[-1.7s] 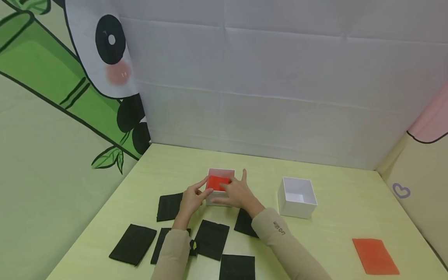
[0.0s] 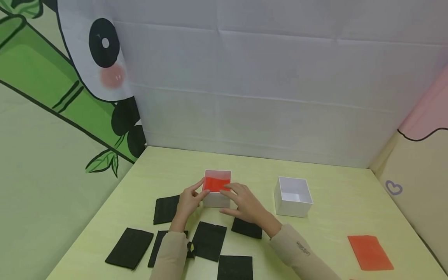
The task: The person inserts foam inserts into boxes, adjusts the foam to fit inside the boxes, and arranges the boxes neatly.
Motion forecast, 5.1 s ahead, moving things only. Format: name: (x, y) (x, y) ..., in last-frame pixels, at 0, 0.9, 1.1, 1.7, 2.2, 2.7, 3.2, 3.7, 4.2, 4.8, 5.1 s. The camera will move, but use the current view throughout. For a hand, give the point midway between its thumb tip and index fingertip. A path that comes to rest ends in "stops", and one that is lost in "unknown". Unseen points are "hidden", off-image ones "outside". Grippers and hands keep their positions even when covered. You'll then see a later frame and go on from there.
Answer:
right hand: (214, 201) (233, 209) (236, 212) (245, 218) (258, 225) (269, 231) (287, 230) (305, 236) (327, 245) (348, 266) (351, 272)

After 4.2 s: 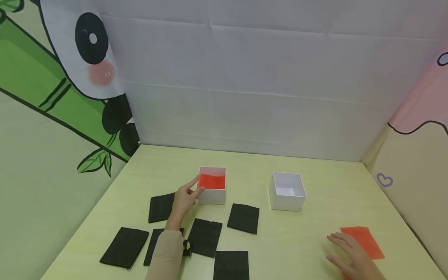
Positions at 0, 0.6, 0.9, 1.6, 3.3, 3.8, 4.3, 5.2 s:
orange foam square: (348, 276) (348, 276) (348, 276) (359, 274) hidden hidden (338, 259) (310, 254)
right hand: (318, 246) (339, 267) (341, 274) outside unknown

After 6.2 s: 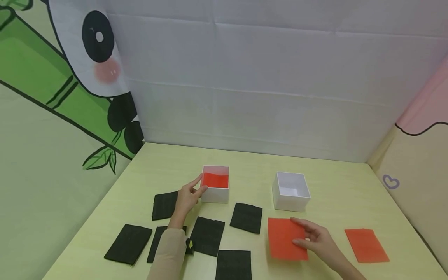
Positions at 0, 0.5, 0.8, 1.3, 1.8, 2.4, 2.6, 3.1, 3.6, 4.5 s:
orange foam square: (288, 239) (278, 232) (272, 227) (265, 218) (254, 209) (240, 202) (235, 199) (228, 188) (224, 176) (221, 165)
right hand: (285, 229) (276, 222) (270, 217) (262, 209) (252, 201) (239, 193) (234, 191) (229, 182) (225, 170) (220, 158)

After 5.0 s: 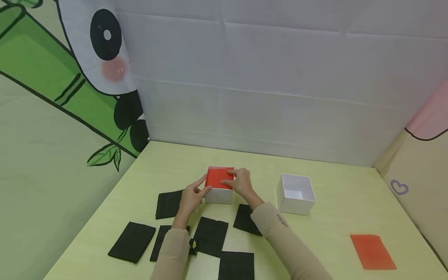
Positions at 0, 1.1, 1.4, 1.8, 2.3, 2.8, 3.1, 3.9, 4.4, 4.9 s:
right hand: (218, 177) (220, 180) (220, 180) (217, 180) (223, 178) (233, 179) (237, 182) (251, 198) (265, 206) (282, 217)

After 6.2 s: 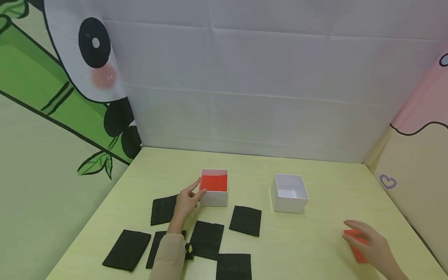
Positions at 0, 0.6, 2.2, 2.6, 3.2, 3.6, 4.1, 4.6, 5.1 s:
orange foam square: (365, 247) (365, 247) hidden hidden hidden (350, 245) (328, 244) (312, 243) (299, 227)
right hand: (336, 229) (348, 240) unknown

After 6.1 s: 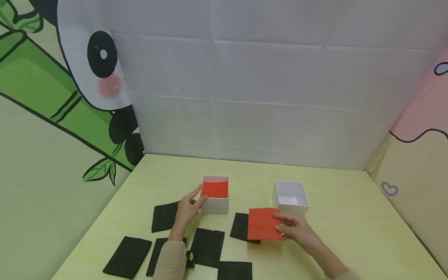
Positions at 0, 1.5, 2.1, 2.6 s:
orange foam square: (265, 224) (240, 195) (229, 191) (229, 188)
right hand: (267, 220) (243, 192) (234, 189) (232, 185)

